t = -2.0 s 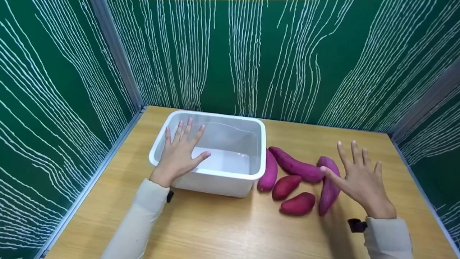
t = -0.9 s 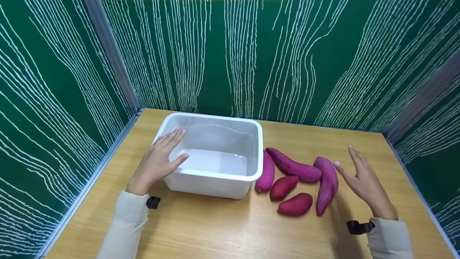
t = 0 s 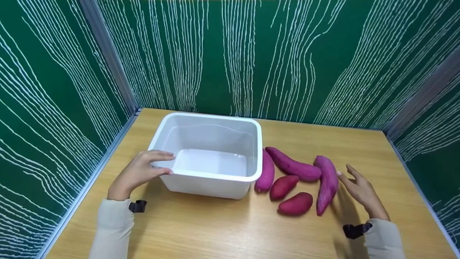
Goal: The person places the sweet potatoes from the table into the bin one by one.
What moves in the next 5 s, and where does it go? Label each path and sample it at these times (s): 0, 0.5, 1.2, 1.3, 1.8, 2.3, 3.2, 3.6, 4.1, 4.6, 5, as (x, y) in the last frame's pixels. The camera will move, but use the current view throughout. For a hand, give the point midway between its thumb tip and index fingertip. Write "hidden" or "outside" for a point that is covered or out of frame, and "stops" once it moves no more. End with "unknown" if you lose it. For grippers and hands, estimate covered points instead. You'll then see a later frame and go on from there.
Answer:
long curved light purple sweet potato: (328, 184) (328, 184) (328, 184) (328, 184) (329, 184) (329, 184) (329, 184) (331, 182) (333, 179) (331, 176) (329, 173)
right hand: (351, 166) (347, 173) (342, 179) (342, 179) (342, 180) (342, 179) (344, 180) (346, 179) (347, 175) (345, 172) (345, 168)

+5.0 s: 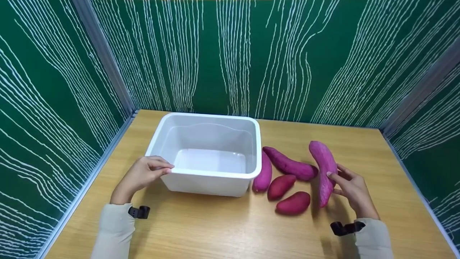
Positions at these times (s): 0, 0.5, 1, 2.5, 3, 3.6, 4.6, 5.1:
long curved light purple sweet potato: (326, 171) (324, 167) (318, 163) (308, 150) (302, 147) (293, 138) (270, 126) (257, 124)
right hand: (341, 166) (338, 161) (333, 157) (322, 143) (316, 140) (305, 130) (281, 119) (269, 118)

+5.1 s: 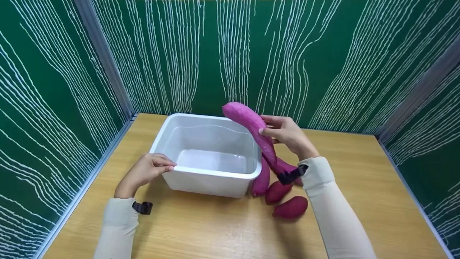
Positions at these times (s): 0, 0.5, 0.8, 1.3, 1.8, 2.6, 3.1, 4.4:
long curved light purple sweet potato: (256, 129) (249, 128) (245, 128) (240, 128) (237, 130) (205, 160) stops
right hand: (268, 123) (260, 121) (256, 122) (251, 123) (250, 125) (248, 130) (250, 130) (269, 130)

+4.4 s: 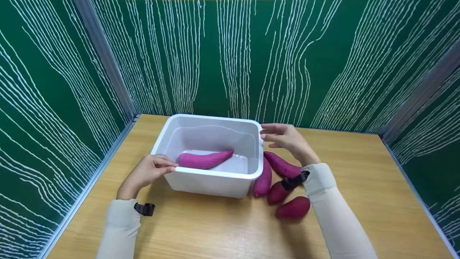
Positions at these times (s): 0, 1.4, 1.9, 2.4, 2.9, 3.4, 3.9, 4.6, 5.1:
right hand: (270, 130) (301, 148) (309, 154) (312, 159) (314, 164) (312, 169) stops

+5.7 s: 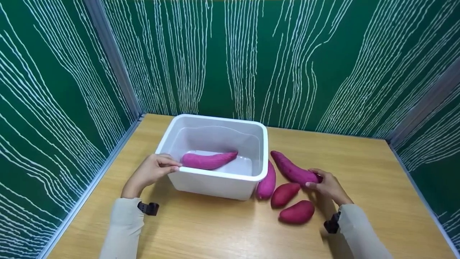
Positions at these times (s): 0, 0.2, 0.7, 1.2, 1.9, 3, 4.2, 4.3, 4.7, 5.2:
long tapered dark purple sweet potato: (295, 172) (295, 172) (296, 171) (298, 168) (301, 161) (301, 151) (292, 137) (291, 136) (283, 133) (274, 131)
right hand: (316, 175) (315, 175) (317, 175) (318, 172) (323, 165) (325, 154) (316, 140) (314, 140) (308, 137) (299, 135)

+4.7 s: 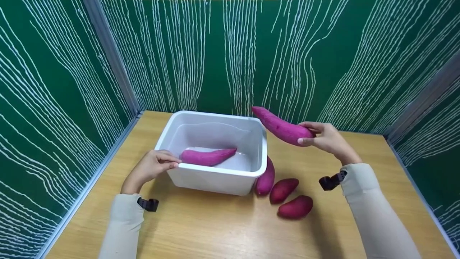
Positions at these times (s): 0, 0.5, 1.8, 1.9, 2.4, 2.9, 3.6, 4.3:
long tapered dark purple sweet potato: (282, 129) (273, 126) (249, 126) (248, 126) (239, 126) (232, 126) (228, 127) (227, 131)
right hand: (307, 132) (298, 130) (275, 128) (273, 128) (264, 127) (257, 127) (253, 128) (251, 130)

